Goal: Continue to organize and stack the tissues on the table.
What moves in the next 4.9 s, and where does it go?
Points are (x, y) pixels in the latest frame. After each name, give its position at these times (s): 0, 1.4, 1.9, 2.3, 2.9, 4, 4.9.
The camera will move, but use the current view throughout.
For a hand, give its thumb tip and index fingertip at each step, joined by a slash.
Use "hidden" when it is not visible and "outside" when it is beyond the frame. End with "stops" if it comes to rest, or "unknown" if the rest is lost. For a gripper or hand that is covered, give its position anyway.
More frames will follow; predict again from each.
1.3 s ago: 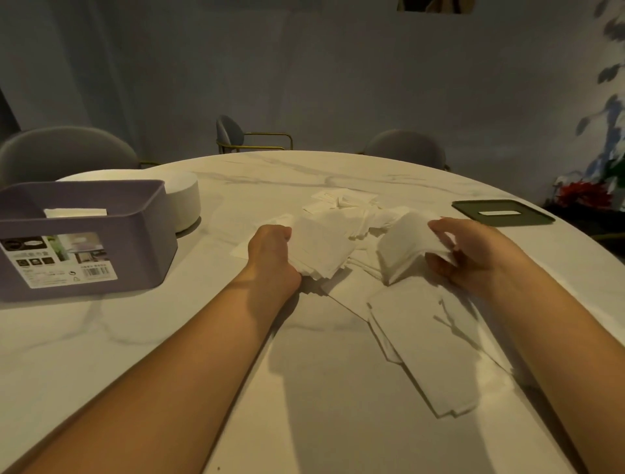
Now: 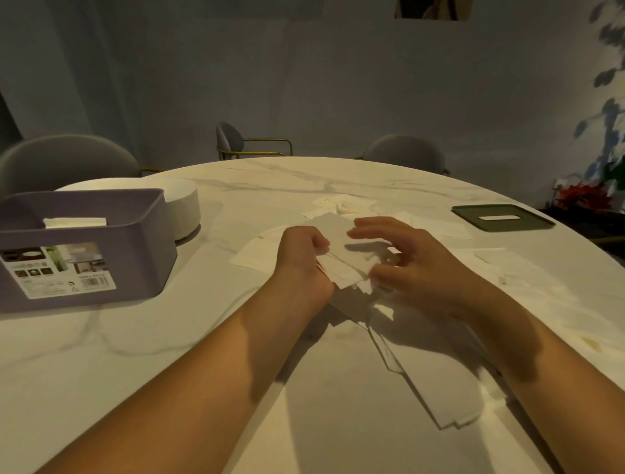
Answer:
stack of white tissues: (339, 256) (352, 268) (341, 238) (335, 231) (277, 286) (283, 292) (284, 291)
folded white tissues: (363, 249) (360, 234) hidden hidden hidden hidden hidden
left hand: (330, 249)/(335, 229) (319, 204)/(350, 219) (326, 220)/(333, 216) (309, 219)/(283, 198) (250, 282)/(239, 228) (256, 277)/(256, 267) (256, 277)/(261, 256)
right hand: (358, 266)/(342, 232) (372, 228)/(357, 219) (388, 194)/(387, 193) (356, 234)/(376, 208) (289, 288)/(295, 240) (307, 266)/(310, 254) (319, 269)/(318, 269)

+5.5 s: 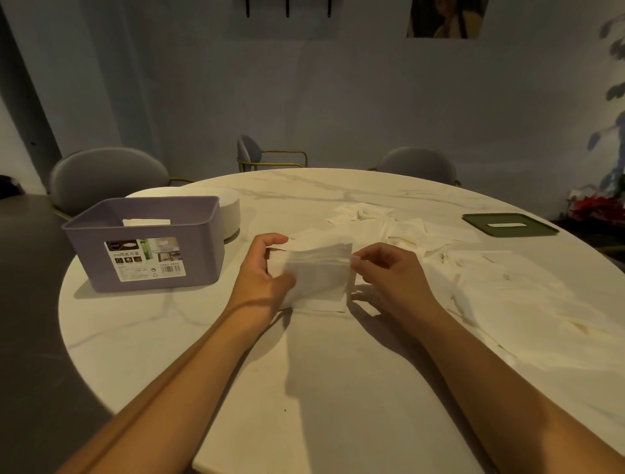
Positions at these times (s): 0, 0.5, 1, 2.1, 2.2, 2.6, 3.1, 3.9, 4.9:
stack of white tissues: (312, 279) (317, 280) (316, 278) (316, 278) (316, 279) (305, 267) (305, 274) (313, 272) (324, 277)
left hand: (298, 268)/(294, 235) (303, 272)/(297, 238) (303, 275)/(296, 241) (307, 280)/(300, 244) (309, 278)/(303, 246) (284, 276)/(283, 239) (289, 279)/(292, 243) (292, 272)/(281, 233) (316, 266)/(307, 233)
right hand: (351, 256)/(347, 257) (354, 245)/(350, 244) (350, 252)/(348, 249) (338, 281)/(336, 267) (339, 278)/(335, 265) (349, 260)/(336, 273) (343, 258)/(334, 260) (328, 282)/(326, 255) (334, 259)/(339, 225)

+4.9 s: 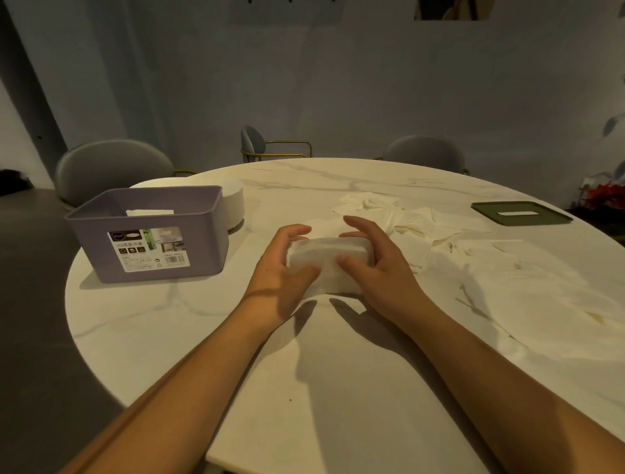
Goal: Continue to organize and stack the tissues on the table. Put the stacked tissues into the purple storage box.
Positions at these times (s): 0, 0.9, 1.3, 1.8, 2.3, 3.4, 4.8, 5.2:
stack of white tissues: (329, 266) (336, 267) (261, 248) (179, 158) (185, 201) (184, 214) stops
left hand: (321, 256)/(311, 221) (321, 274)/(303, 225) (265, 221)/(271, 213) (123, 187)/(133, 183) (97, 220)/(122, 208) (126, 208)/(146, 202) (349, 241)/(355, 236) (355, 243)/(361, 240)
right hand: (339, 248)/(344, 213) (343, 250)/(367, 214) (256, 203)/(283, 163) (179, 143)/(183, 142) (177, 195)/(190, 188) (187, 172)/(197, 184) (390, 245)/(389, 248) (398, 258)/(395, 248)

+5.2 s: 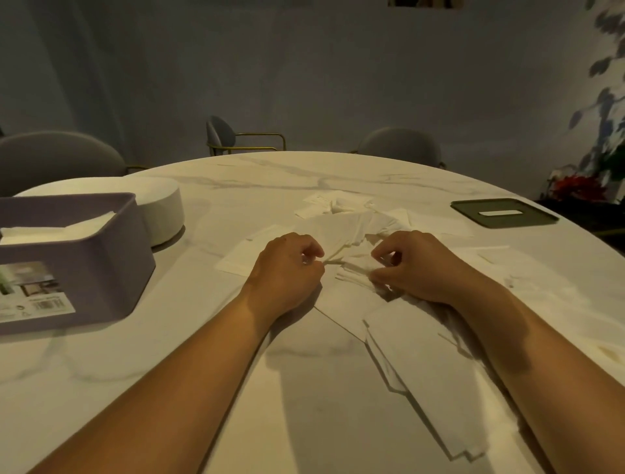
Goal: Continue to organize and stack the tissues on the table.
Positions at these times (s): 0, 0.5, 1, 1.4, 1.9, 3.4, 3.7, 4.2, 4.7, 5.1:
stack of white tissues: (369, 260) (387, 223) (420, 218) (424, 188) (391, 210) (403, 196) (348, 223) (296, 249) (303, 255) (303, 254)
folded white tissue: hidden hidden hidden hidden hidden hidden hidden (384, 250) (384, 250) (396, 244)
left hand: (317, 257)/(324, 253) (317, 252)/(326, 241) (328, 239)/(342, 230) (302, 184)/(327, 195) (334, 206)/(406, 242) (340, 222)/(355, 212) (303, 198)/(351, 211) (246, 203)/(311, 221) (272, 205)/(321, 225) (270, 206)/(318, 222)
right hand: (369, 275)/(366, 262) (391, 221)/(394, 219) (447, 205)/(446, 208) (474, 162)/(455, 148) (415, 183)/(420, 161) (410, 199)/(416, 185) (356, 240)/(349, 229) (385, 272)/(388, 255) (388, 261)/(383, 266) (401, 227)/(399, 219)

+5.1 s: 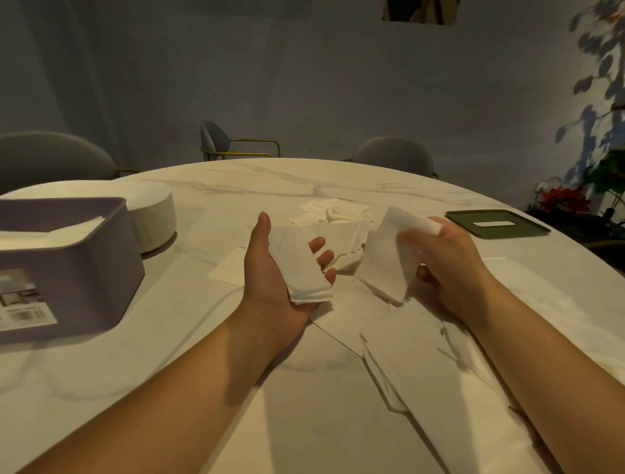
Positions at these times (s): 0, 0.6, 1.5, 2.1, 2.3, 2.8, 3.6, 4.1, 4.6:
stack of white tissues: (300, 264) (330, 295) (276, 261) (325, 284) (308, 273) (295, 269) (322, 276) (327, 285) (317, 285)
folded white tissue: (394, 254) (327, 253) hidden hidden hidden hidden hidden hidden hidden
flat white tissue: (344, 315) (349, 301) (354, 284) (334, 260) hidden hidden hidden hidden hidden
long folded white tissues: (418, 383) (418, 383) (418, 383) (418, 383) (418, 383) (422, 377) (400, 247) (332, 239) (321, 264)
left hand: (267, 213)/(315, 230) (298, 213)/(349, 224) (246, 209)/(284, 229) (296, 213)/(339, 226) (266, 211)/(322, 235) (244, 212)/(306, 230) (289, 203)/(336, 224) (298, 212)/(325, 224) (301, 226)/(330, 234)
right hand: (399, 237)/(397, 229) (327, 270)/(314, 261) (358, 258)/(351, 260) (330, 278)/(313, 274) (356, 284)/(350, 256) (377, 334)/(367, 317) (412, 236)/(407, 239) (324, 256)/(321, 219) (320, 287)/(311, 254)

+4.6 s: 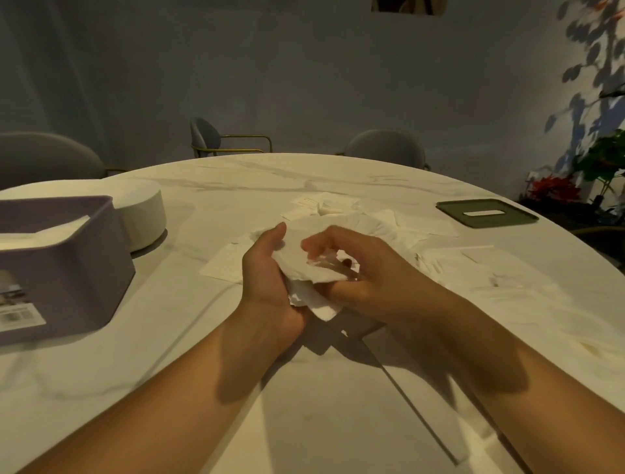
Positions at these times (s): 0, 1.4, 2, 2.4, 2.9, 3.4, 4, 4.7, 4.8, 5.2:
stack of white tissues: (308, 279) (294, 265) (318, 270) (317, 276) (308, 240) (324, 255) (329, 265) (335, 265) (336, 265) (351, 289)
folded white tissue: hidden (394, 237) (414, 210) (323, 239) hidden hidden hidden hidden hidden hidden
white tissue sheet: hidden hidden hidden hidden hidden hidden hidden (377, 231) (385, 226) (397, 220)
left hand: (290, 220)/(320, 227) (278, 222)/(298, 225) (302, 228)/(322, 227) (284, 208)/(331, 219) (300, 221)/(305, 217) (317, 255)/(294, 200) (318, 258)/(308, 205) (330, 257)/(306, 203) (332, 257)/(310, 206) (339, 291)/(339, 240)
right hand: (310, 280)/(300, 247) (405, 232)/(395, 231) (410, 203)/(414, 198) (330, 248)/(301, 229) (318, 250)/(318, 242) (333, 253)/(345, 210) (367, 231)/(361, 230) (373, 234)/(370, 226) (385, 224)/(384, 220) (397, 227)/(400, 222)

